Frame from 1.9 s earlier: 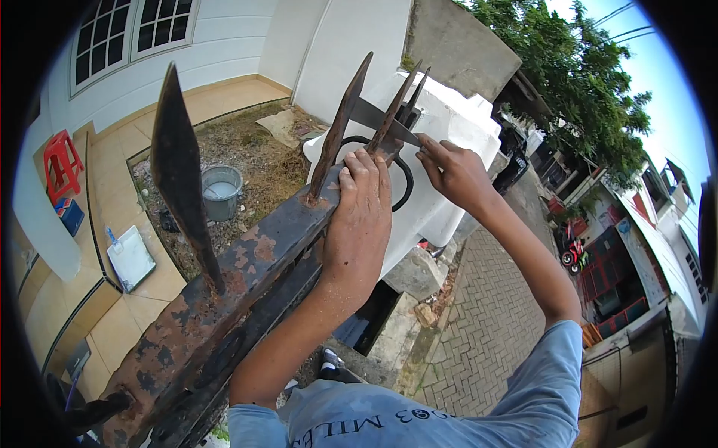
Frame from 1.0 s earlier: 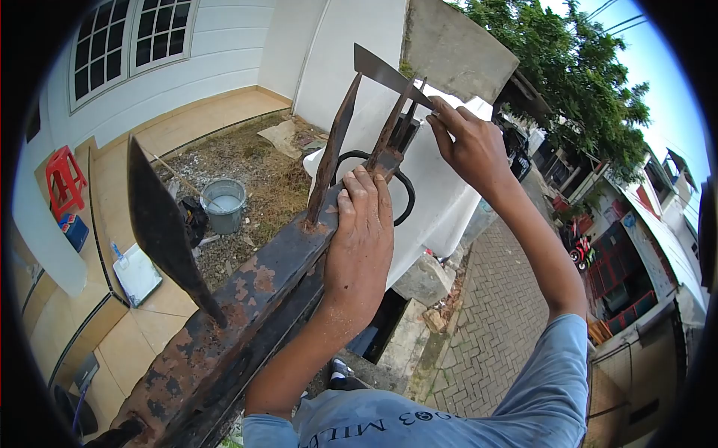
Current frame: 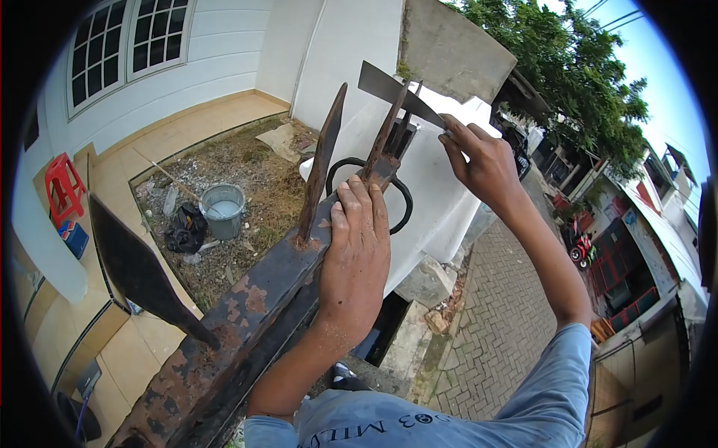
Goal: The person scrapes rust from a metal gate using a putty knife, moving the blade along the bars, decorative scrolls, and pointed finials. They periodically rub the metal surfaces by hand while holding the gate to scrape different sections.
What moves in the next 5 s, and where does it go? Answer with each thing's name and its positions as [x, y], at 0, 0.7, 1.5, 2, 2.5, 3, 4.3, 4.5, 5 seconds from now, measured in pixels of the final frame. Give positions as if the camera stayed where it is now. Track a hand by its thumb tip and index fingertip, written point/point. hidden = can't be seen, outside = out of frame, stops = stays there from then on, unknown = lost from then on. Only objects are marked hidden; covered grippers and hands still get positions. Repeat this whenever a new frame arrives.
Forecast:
metal putty knife: [414, 104] [405, 122] [415, 102] [519, 191] [402, 396] [395, 381] hidden hidden hidden
left hand: [366, 236]/[367, 187] [369, 244]/[368, 187] [374, 247]/[371, 189] [432, 264]/[432, 201] [437, 175]/[401, 124] [411, 247]/[410, 205] [406, 261]/[384, 232] [390, 266]/[371, 230] [350, 267]/[330, 229]
right hand: [438, 146]/[433, 123] [441, 144]/[430, 123] [440, 139]/[429, 120] [515, 222]/[516, 209] [398, 407]/[400, 407] [391, 392]/[394, 391] [378, 365]/[381, 364] [367, 359]/[371, 357] [349, 354]/[352, 351]

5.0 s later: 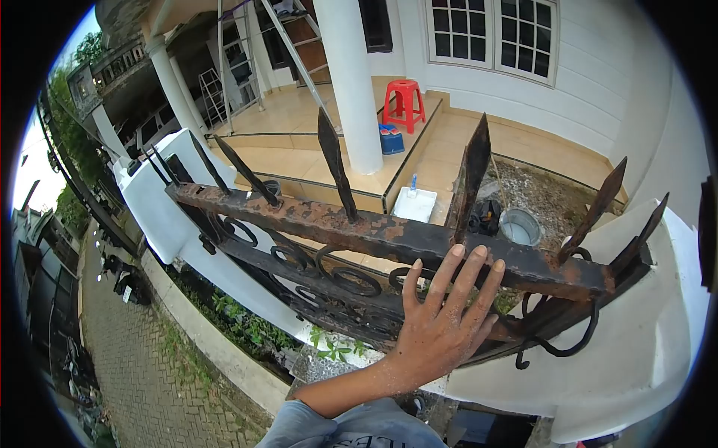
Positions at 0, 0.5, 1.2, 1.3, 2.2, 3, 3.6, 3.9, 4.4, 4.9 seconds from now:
metal putty knife: hidden hidden hidden hidden hidden [378, 333] [325, 238] [294, 211] [318, 166] [352, 204]
left hand: [492, 321]/[499, 267] [443, 355]/[463, 317] [293, 227]/[280, 196] [291, 224]/[277, 196] [371, 206]/[345, 114] [327, 346]/[355, 338] [313, 288]/[338, 266] [295, 263]/[296, 239] [293, 235]/[279, 202] [321, 258]/[307, 230]
right hand: [441, 408]/[445, 410] [425, 419]/[430, 423] [371, 436]/[367, 444] [376, 437]/[371, 446] [371, 439]/[369, 446] [338, 354]/[361, 347] [371, 311]/[387, 287] [459, 196]/[471, 137] [468, 200]/[447, 177] [478, 202]/[456, 179]

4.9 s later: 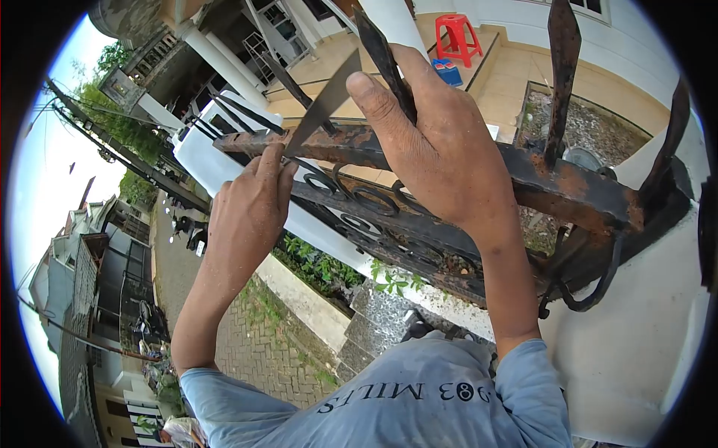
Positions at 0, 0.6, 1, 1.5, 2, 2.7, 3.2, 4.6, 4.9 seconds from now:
metal putty knife: [312, 120] [308, 101] [293, 72] [330, 111] [299, 85] [290, 73] [324, 108] [312, 85] [299, 63]
left hand: [286, 167]/[276, 147] [288, 143]/[269, 140] [274, 126]/[254, 129] [300, 148]/[280, 147] [280, 133]/[259, 137] [271, 132]/[253, 127] [293, 153]/[276, 150] [273, 123]/[254, 121] [261, 128]/[253, 112]
right hand: [353, 84]/[376, 76] [352, 93]/[384, 74] [353, 91]/[383, 69] [404, 130]/[420, 108] [405, 128]/[427, 128] [406, 135]/[428, 126] [405, 133]/[427, 125] [422, 141]/[426, 131] [425, 139]/[429, 128]

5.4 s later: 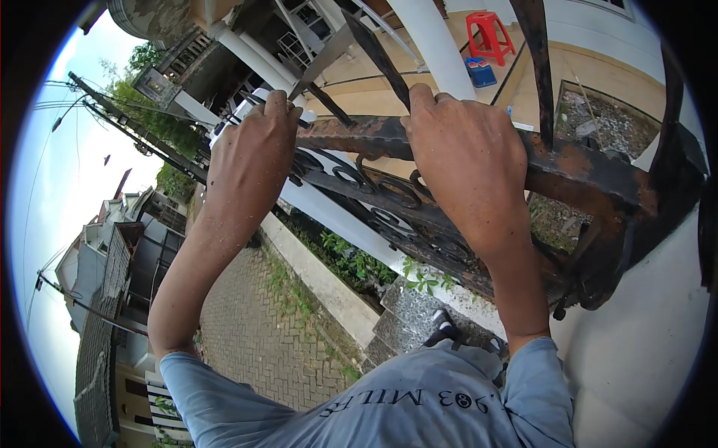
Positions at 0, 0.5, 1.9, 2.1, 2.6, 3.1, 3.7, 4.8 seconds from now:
metal putty knife: [311, 73] [309, 73] [338, 115] [334, 108] [325, 84] [327, 79] [312, 69] [330, 91]
left hand: [288, 107]/[267, 113] [287, 118]/[272, 113] [307, 150]/[297, 134] [303, 140]/[292, 126] [307, 129]/[296, 116] [321, 132]/[313, 118] [312, 130]/[302, 118] [309, 136]/[299, 121]
right hand: [429, 130]/[432, 120] [430, 129]/[431, 117] [414, 120]/[436, 112] stops

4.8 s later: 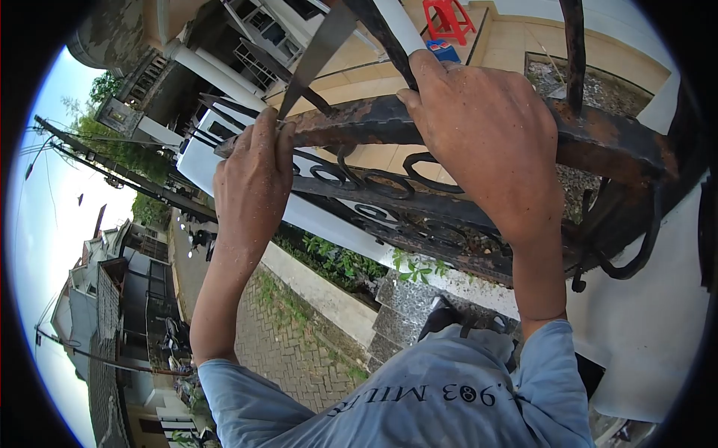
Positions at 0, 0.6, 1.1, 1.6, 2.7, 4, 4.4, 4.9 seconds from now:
metal putty knife: [303, 76] [290, 53] [331, 84] [291, 73] [299, 103] [304, 116] [313, 116] [297, 98]
left hand: [284, 131]/[270, 115] [282, 103]/[261, 119] [311, 129]/[288, 137] [282, 128]/[263, 127] [289, 163]/[272, 148] [286, 163]/[271, 137] [291, 159]/[278, 134] [283, 155]/[271, 130]

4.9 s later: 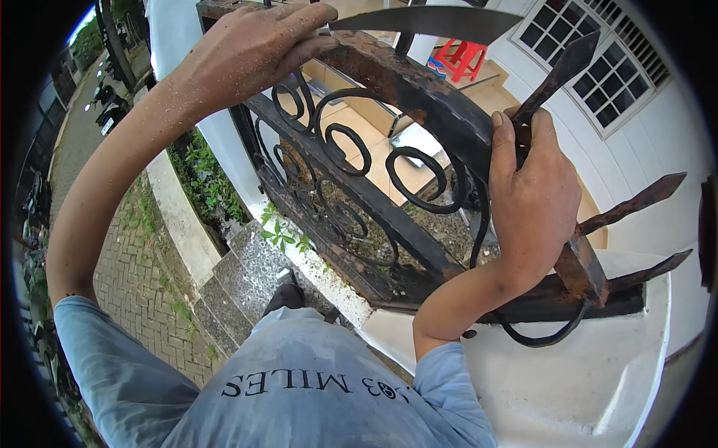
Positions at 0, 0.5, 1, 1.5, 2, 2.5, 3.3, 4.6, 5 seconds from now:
metal putty knife: [390, 20] [391, 35] [391, 15] [424, 44] [427, 46] [427, 45] [419, 51] [453, 12] [432, 47]
left hand: [314, 51]/[329, 19] [311, 50]/[326, 24] [326, 53]/[335, 23] [357, 60]/[358, 35] [370, 59]/[370, 35] [370, 73]/[369, 51] [365, 71]/[355, 48] [407, 16]/outside [380, 57]/[349, 42]

